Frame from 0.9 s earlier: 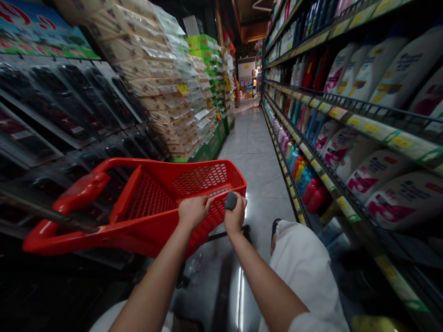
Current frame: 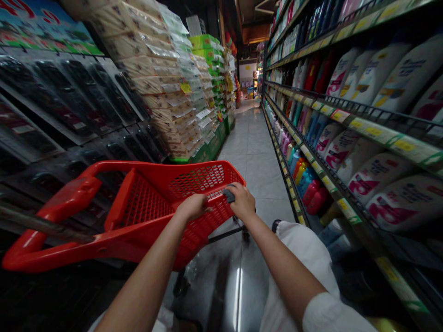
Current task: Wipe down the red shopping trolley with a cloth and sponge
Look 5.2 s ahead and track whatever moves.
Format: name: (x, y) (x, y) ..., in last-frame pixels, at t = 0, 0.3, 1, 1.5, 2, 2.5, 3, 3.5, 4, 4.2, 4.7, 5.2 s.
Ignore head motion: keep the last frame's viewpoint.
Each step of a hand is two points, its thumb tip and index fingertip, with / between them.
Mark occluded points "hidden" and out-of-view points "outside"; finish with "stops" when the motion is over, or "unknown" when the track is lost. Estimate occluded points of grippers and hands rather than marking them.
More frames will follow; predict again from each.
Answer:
red shopping trolley: (152, 214) (151, 214) (151, 216) (150, 215) (150, 216) (149, 218) (148, 220) (147, 220) (146, 221) (150, 224) (147, 224) (147, 220)
grey cloth with yellow sponge: (229, 196) (237, 191) (251, 184) (249, 191) (247, 193) (243, 199) (241, 205) (237, 207) (230, 209) (233, 190) (208, 198) (199, 206)
left hand: (210, 210)/(205, 210) (209, 208)/(205, 209) (209, 210)/(204, 210) (209, 211)/(204, 212) (209, 210)/(204, 211) (209, 210)/(204, 211) (209, 211)/(204, 211) (209, 209)/(204, 210) (206, 207)/(203, 203) (178, 219)/(172, 224) (167, 222)/(167, 228) (166, 219)/(168, 224)
right hand: (234, 199)/(224, 190) (241, 195)/(232, 187) (249, 189)/(253, 175) (247, 197)/(247, 183) (243, 198)/(246, 187) (243, 207)/(240, 193) (241, 212)/(240, 197) (236, 213)/(239, 198) (232, 216)/(230, 197) (235, 200)/(232, 181) (214, 204)/(200, 194) (204, 215)/(191, 201)

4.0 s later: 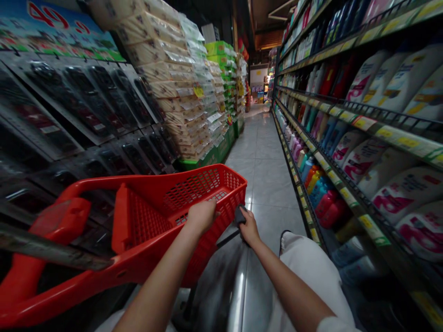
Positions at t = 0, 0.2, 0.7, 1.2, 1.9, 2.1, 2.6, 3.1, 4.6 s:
grey cloth with yellow sponge: (239, 216) (244, 196) (218, 204) (209, 213) (232, 204) (249, 191) (221, 217) (250, 199) (246, 203)
left hand: (216, 214)/(212, 209) (187, 226)/(181, 230) (177, 228)/(176, 234) (176, 225)/(177, 230) (183, 226)/(182, 232) (183, 227)/(183, 233) (185, 227)/(183, 232) (183, 229)/(181, 237) (187, 229)/(187, 235)
right hand: (241, 223)/(239, 204) (245, 208)/(243, 187) (223, 211)/(210, 200) (214, 222)/(201, 206) (235, 212)/(230, 196) (250, 199)/(247, 186) (221, 224)/(216, 211) (247, 205)/(254, 193) (242, 203)/(254, 194)

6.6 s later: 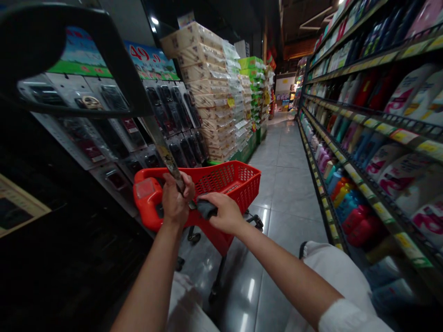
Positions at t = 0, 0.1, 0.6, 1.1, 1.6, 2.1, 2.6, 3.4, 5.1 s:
grey cloth with yellow sponge: (206, 208) (207, 206) (203, 213) (254, 189) (244, 197) (231, 206) (220, 213) (243, 201) (270, 186)
right hand: (212, 214)/(199, 199) (215, 213)/(200, 201) (207, 218)/(192, 206) (260, 192)/(250, 184) unknown

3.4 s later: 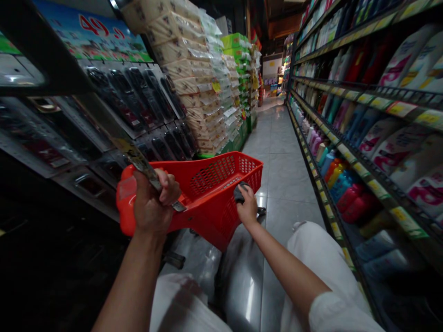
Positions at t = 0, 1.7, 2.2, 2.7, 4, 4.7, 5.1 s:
red shopping trolley: (202, 195) hidden hidden hidden (213, 188) (206, 190) (204, 193)
grey cloth with yellow sponge: (239, 194) (265, 174) (255, 190) (252, 200) (240, 205) (233, 206) (229, 222)
right hand: (241, 202)/(238, 185) (263, 174)/(268, 167) (253, 189)/(258, 182) (250, 200)/(254, 191) (239, 209)/(242, 197) (231, 213)/(237, 198) (228, 228)/(231, 215)

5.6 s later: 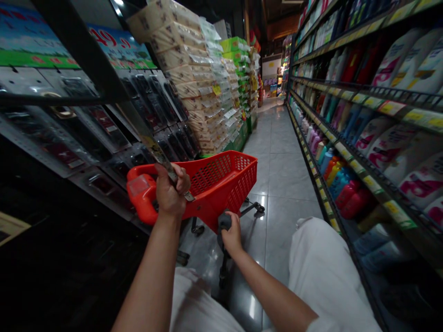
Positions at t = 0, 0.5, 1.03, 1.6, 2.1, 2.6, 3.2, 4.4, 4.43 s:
red shopping trolley: (204, 189) (203, 187) (200, 189) (191, 191) (192, 193) (191, 195) (193, 191) (202, 187) (202, 187)
grey cloth with yellow sponge: (224, 224) (219, 213) (231, 193) (215, 194) (210, 194) (204, 222) (202, 214) (229, 238) (229, 237)
left hand: (156, 157)/(180, 176) (156, 158)/(180, 176) (156, 158)/(180, 176) (147, 163)/(178, 177) (148, 166)/(178, 178) (149, 165)/(178, 178) (150, 164)/(178, 177) (153, 158)/(178, 174) (153, 158)/(178, 174)
right hand: (226, 232)/(225, 215) (220, 220)/(217, 204) (232, 201)/(231, 186) (216, 202)/(210, 185) (213, 202)/(204, 188) (209, 229)/(201, 213) (205, 222)/(198, 210) (234, 249)/(225, 231) (233, 247)/(225, 230)

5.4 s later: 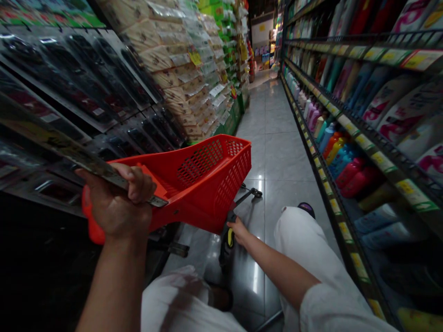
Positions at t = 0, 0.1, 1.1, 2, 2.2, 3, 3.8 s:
grey cloth with yellow sponge: (229, 232) (230, 230) hidden hidden (228, 242) (204, 229) (215, 226)
left hand: (63, 165)/(134, 181) (64, 165)/(134, 181) (70, 160)/(140, 180) (97, 154)/(144, 176) (99, 151)/(143, 177) (92, 155)/(142, 177) (88, 155)/(139, 178)

